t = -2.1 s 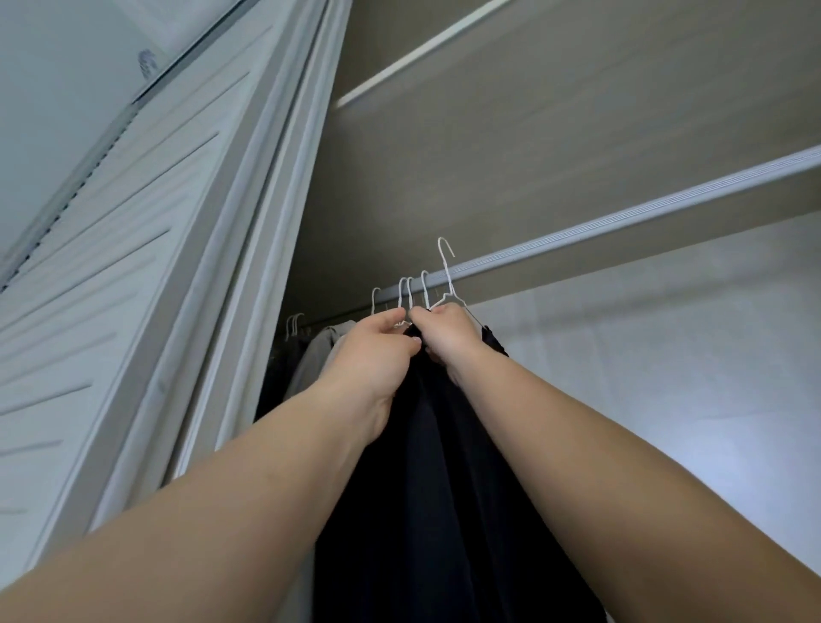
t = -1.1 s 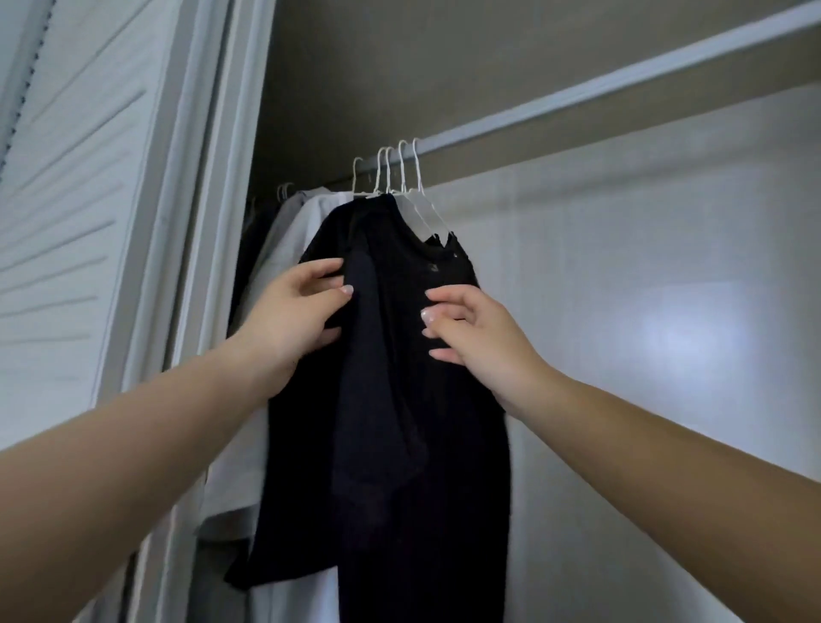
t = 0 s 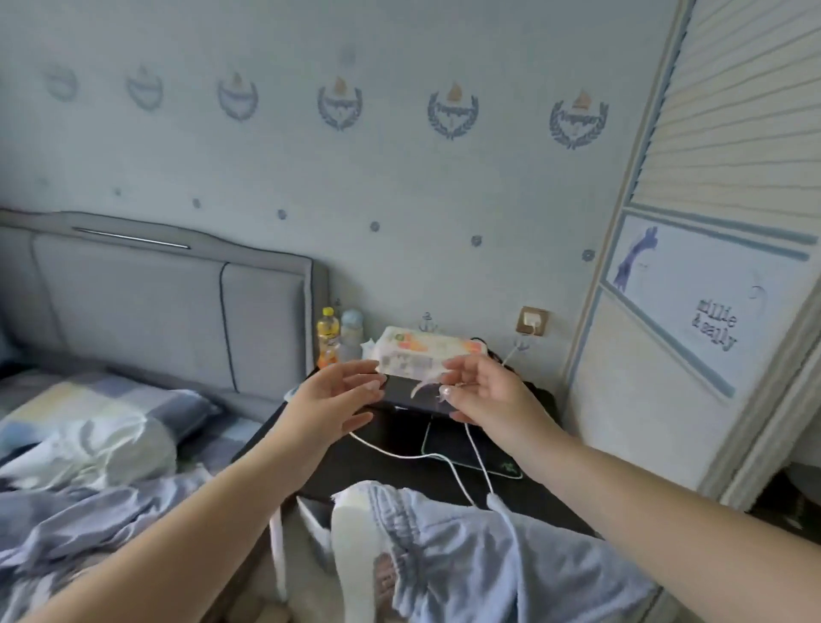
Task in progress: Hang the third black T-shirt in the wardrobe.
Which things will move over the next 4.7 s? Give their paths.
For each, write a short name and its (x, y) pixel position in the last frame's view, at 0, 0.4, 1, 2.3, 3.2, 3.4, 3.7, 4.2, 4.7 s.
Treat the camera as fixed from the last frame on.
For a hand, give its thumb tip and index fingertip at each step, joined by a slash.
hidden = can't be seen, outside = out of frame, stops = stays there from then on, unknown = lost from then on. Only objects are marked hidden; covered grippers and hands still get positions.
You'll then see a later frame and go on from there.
left hand: (377, 387)/(381, 369) outside outside unknown
right hand: (441, 389)/(440, 368) outside outside outside outside outside outside unknown

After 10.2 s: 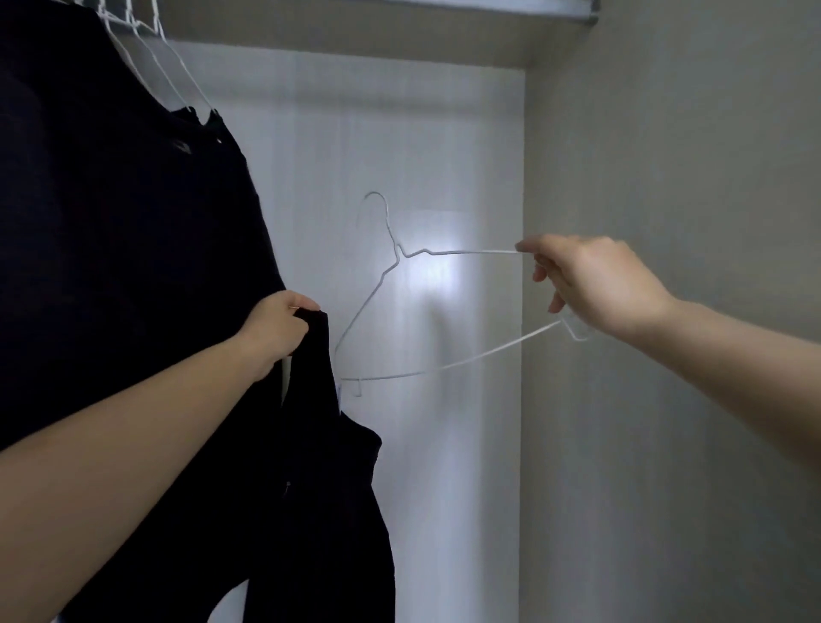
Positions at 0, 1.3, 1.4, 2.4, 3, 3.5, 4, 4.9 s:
black T-shirt with white lettering and pink print: (321, 495) (336, 574) (335, 589) outside (411, 604) (422, 599) (411, 602) (208, 331)
white wire hanger: (417, 289) (381, 353) (382, 353) (368, 409) (408, 378) (399, 371) (379, 387) (228, 96)
left hand: (294, 328)/(318, 309) (341, 317)/(351, 339) (346, 315)/(356, 337) (362, 385)/(337, 412) (332, 389)/(322, 395) (334, 381)/(312, 407) (366, 370)/(373, 368) (189, 146)/(206, 151)
right hand: (560, 266)/(519, 247) (469, 430)/(425, 416) (424, 519)/(386, 493) (451, 481)/(441, 462) (492, 462)/(513, 457) (488, 471)/(477, 460) (385, 423)/(373, 439) (125, 95)/(149, 136)

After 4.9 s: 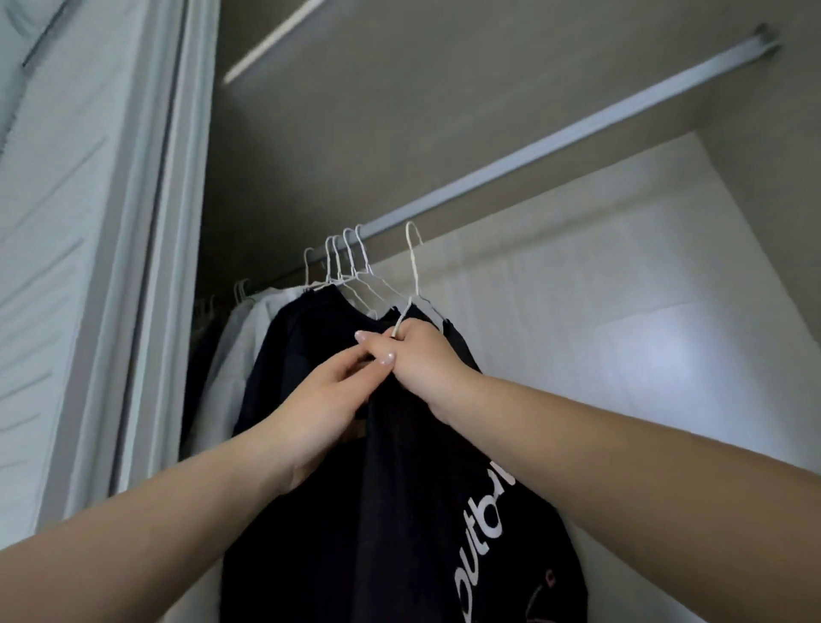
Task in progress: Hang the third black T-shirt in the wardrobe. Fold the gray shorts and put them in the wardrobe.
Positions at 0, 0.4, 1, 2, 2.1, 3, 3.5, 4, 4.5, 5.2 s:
black T-shirt with white lettering and pink print: (436, 514) (375, 388) (370, 392) (461, 572) (461, 572) hidden hidden hidden hidden hidden
white wire hanger: (416, 306) (361, 236) (362, 260) (401, 271) (401, 271) hidden hidden hidden hidden hidden
left hand: (397, 360)/(408, 353) (336, 290)/(339, 268) (326, 303)/(325, 307) (249, 498)/(250, 449) (165, 616)/(179, 543) unknown
right hand: (355, 332)/(371, 350) (329, 259)/(336, 267) (325, 265)/(333, 281) (303, 462)/(304, 424) (258, 551)/(263, 496) unknown

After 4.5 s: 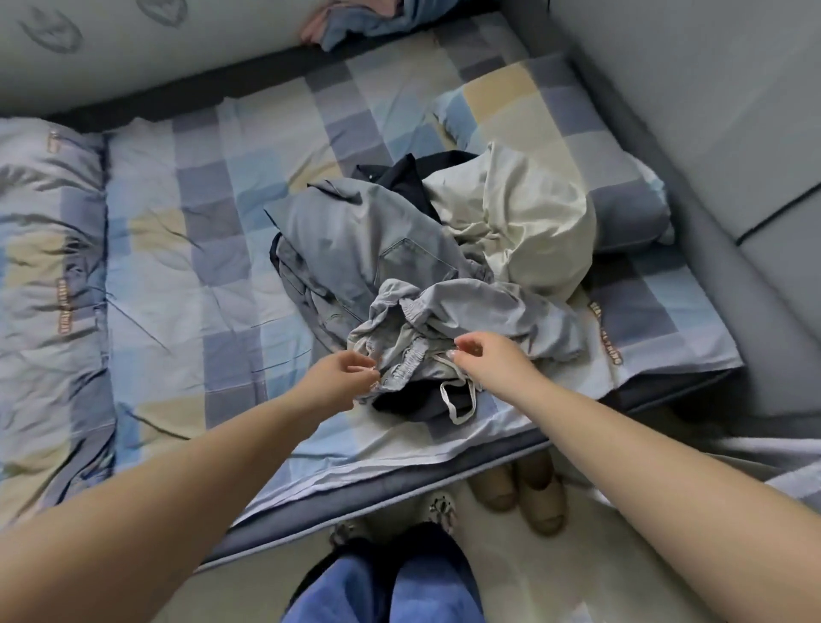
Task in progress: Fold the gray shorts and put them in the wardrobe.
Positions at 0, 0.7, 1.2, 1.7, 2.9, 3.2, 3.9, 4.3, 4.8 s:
gray drawstring shorts: (455, 328) (457, 321) (391, 319) (286, 276) outside outside (143, 475) (198, 428) (201, 430)
left hand: (379, 370)/(379, 365) (382, 391)/(381, 380) (290, 335)/(289, 326) (48, 225)/(56, 208) unknown
right hand: (448, 350)/(452, 338) (416, 334)/(412, 318) (443, 270)/(433, 253) (403, 137)/(415, 131) outside (90, 421)/(116, 437) (243, 309)/(245, 309) (264, 294)/(270, 292) (181, 387)/(185, 373)

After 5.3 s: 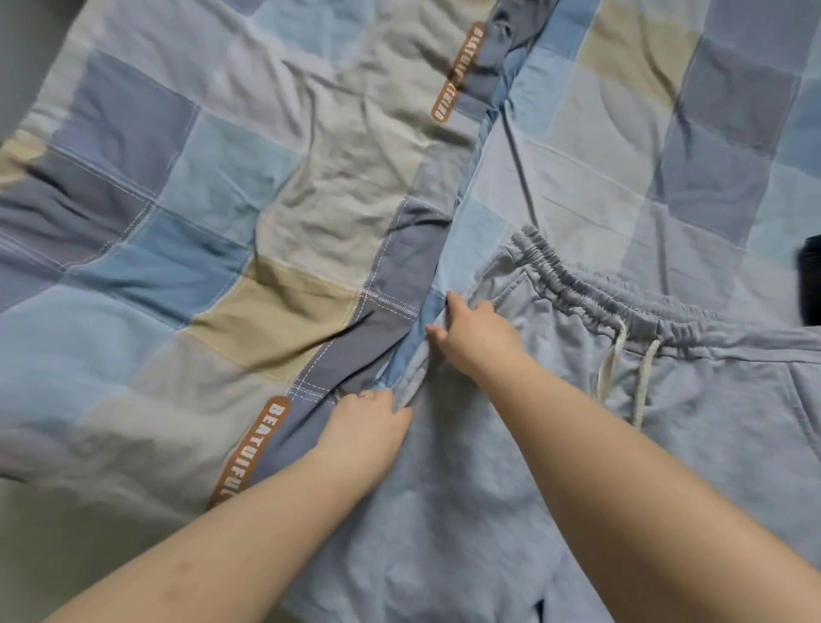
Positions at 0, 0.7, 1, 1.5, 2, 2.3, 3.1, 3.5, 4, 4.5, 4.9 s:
gray drawstring shorts: (552, 456) (707, 561) (771, 598) (724, 546) (757, 558) (730, 544) (732, 557) (723, 568) (800, 588) (817, 462) (768, 450)
left hand: (390, 415)/(407, 392) outside/(574, 592) outside outside outside outside outside outside outside (743, 341)/(764, 346) (622, 471)/(603, 456)
right hand: (432, 319)/(454, 289) (620, 377)/(646, 332) outside outside outside outside outside outside outside outside outside

